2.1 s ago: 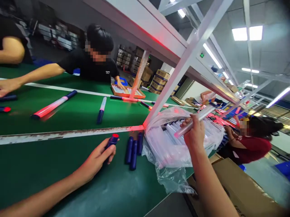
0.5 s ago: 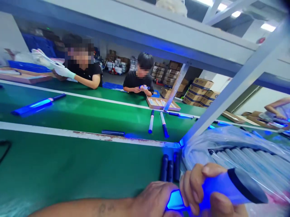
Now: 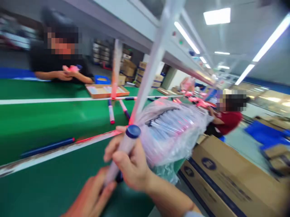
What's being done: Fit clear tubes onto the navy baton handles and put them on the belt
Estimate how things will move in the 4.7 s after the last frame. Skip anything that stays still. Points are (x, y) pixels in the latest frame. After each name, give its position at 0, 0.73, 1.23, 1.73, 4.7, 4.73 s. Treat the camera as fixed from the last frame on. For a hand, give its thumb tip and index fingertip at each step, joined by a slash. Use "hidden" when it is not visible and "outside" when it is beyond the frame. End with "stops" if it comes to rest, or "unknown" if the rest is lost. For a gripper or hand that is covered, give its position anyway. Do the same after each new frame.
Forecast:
navy baton handle: (105, 170) (117, 124) stops
clear tube with navy cap: (123, 154) (120, 115) stops
navy baton handle: (49, 147) (101, 136) (110, 170) (116, 180) hidden hidden
clear tube with navy cap: hidden (174, 120) (139, 139) (131, 142) hidden hidden
navy baton handle: hidden hidden hidden hidden outside (25, 162)
clear tube with navy cap: hidden hidden hidden hidden (155, 124) (143, 128)
left hand: (116, 177)/(116, 176) (98, 140)/(97, 134) (108, 174)/(113, 164) (114, 180)/(118, 174) (9, 145)/(43, 138) (9, 145)/(43, 138)
right hand: (125, 150)/(126, 134) (168, 122)/(170, 125) (141, 128)/(140, 130) (131, 133)/(130, 137) (144, 132)/(149, 124) (134, 135)/(138, 127)

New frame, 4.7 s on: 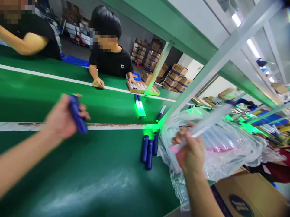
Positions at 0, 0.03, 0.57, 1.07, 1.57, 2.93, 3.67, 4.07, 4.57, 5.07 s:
navy baton handle: (78, 115) (92, 125) (134, 171) (135, 171) (132, 180) (141, 154) (130, 119) (130, 119) (130, 119) hidden
clear tube with navy cap: (203, 127) (188, 127) (163, 131) (163, 133) (163, 134) (167, 134) (145, 111) (145, 111) (145, 111) hidden
navy baton handle: hidden hidden hidden (58, 113) (58, 113) (58, 113) (119, 113) (135, 154) (137, 170) (137, 173)
clear tube with navy cap: hidden hidden hidden hidden hidden hidden hidden (167, 126) (160, 128) (159, 130)
left hand: (88, 111)/(103, 112) (88, 111)/(103, 112) (142, 159)/(141, 168) (144, 163)/(142, 170) (142, 164)/(147, 171) (152, 146)/(150, 152) (120, 115)/(119, 112) (138, 142)/(137, 139) (144, 157)/(142, 164) (144, 158)/(143, 168)
right hand: (187, 131)/(191, 125) (177, 131)/(180, 124) (160, 132)/(160, 129) (161, 133)/(159, 131) (162, 135)/(159, 136) (184, 132)/(190, 122) unknown

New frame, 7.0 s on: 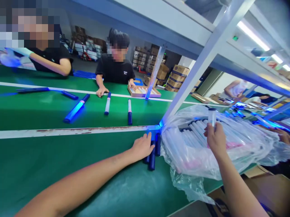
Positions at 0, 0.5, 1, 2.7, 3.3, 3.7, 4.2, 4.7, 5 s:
navy baton handle: (147, 152) (133, 169) (133, 170) (103, 119) (139, 120) stops
clear tube with navy cap: (212, 125) (164, 131) (156, 134) (112, 104) (148, 112) stops
navy baton handle: (152, 157) (152, 157) (152, 157) (152, 157) (151, 157) (144, 163) (144, 160) (133, 171) (133, 165)
clear tube with navy cap: hidden hidden hidden hidden (228, 124) (165, 133) (165, 132) hidden (115, 119)
left hand: (154, 147)/(152, 137) (138, 156)/(140, 149) (138, 162)/(141, 156) (118, 111)/(114, 109) (148, 154)/(146, 146) (145, 165)/(146, 158) (145, 164)/(146, 164) (150, 178)/(150, 161) (163, 165)/(159, 163)
right hand: (208, 124)/(207, 125) (169, 122)/(163, 122) (160, 126)/(155, 127) unknown

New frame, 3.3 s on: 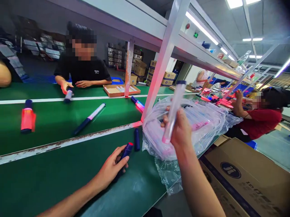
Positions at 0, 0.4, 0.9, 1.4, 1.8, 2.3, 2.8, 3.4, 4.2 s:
navy baton handle: (123, 159) (117, 167) (115, 165) (97, 181) (96, 175) (95, 166) (97, 118) stops
clear tube with navy cap: (174, 112) (127, 132) (118, 132) hidden hidden (108, 114) (86, 109) stops
navy baton handle: hidden hidden hidden outside outside outside (75, 128) (104, 157) (78, 127)
clear tube with navy cap: hidden hidden hidden hidden hidden hidden hidden (208, 111) (128, 147)
left hand: (129, 155)/(128, 147) (127, 167)/(129, 159) (126, 166)/(129, 165) (132, 179)/(132, 162) (140, 162)/(140, 160) (122, 125)/(125, 130) (83, 123)/(79, 120) (114, 149)/(115, 139) (93, 125)/(93, 125)
right hand: (177, 111)/(171, 108) (142, 124)/(138, 122) (139, 126)/(136, 128) (135, 137)/(134, 132) (128, 141)/(130, 137) (157, 119)/(160, 112) (164, 132)/(163, 129) (206, 108)/(198, 99) (116, 143)/(120, 140)

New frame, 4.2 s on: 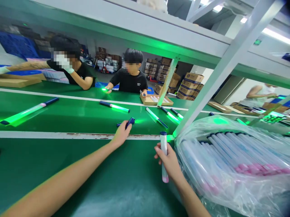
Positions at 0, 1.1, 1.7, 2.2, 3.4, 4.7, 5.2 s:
navy baton handle: (129, 125) (143, 163) (140, 167) (144, 165) hidden (120, 122) (120, 122)
clear tube with navy cap: (164, 157) (161, 159) (166, 135) (168, 134) hidden (132, 113) (132, 113)
navy baton handle: hidden hidden hidden (78, 124) (78, 124) (126, 124) (148, 163)
left hand: (135, 125)/(134, 125) (147, 155)/(148, 157) (150, 166)/(149, 172) (151, 165)/(150, 172) (168, 186)/(164, 185) (130, 124)/(128, 124) (150, 154)/(150, 155)
right hand: (154, 149)/(155, 146) (152, 159)/(155, 159) (166, 129)/(165, 131) (163, 130)/(164, 130) unknown

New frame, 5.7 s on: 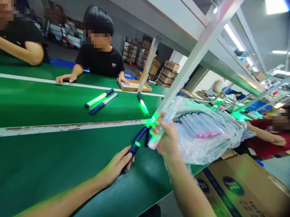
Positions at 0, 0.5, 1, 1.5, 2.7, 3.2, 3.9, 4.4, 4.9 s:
navy baton handle: (140, 134) (140, 134) (140, 134) (140, 134) (140, 134) (144, 130) (126, 156) (129, 156) (129, 156)
navy baton handle: (130, 157) (131, 156) (129, 154) (137, 150) (107, 107) (99, 106) stops
clear tube with navy cap: (166, 121) (152, 123) (150, 123) (166, 123) (115, 96) (111, 96) stops
left hand: (133, 153)/(135, 159) (134, 154)/(135, 161) (134, 153)/(136, 154) (139, 154)/(142, 141) (118, 101)/(112, 102) (147, 133)/(146, 129) (133, 152)/(134, 146) (134, 153)/(135, 157) (134, 151)/(135, 155)
right hand: (166, 121)/(166, 115) (150, 119)/(150, 118) (148, 120)/(148, 121) (168, 113)/(166, 105) (174, 131)/(176, 132) (172, 136)/(172, 136) (156, 116)/(152, 114) (151, 118)/(148, 117) (153, 118)/(153, 119)

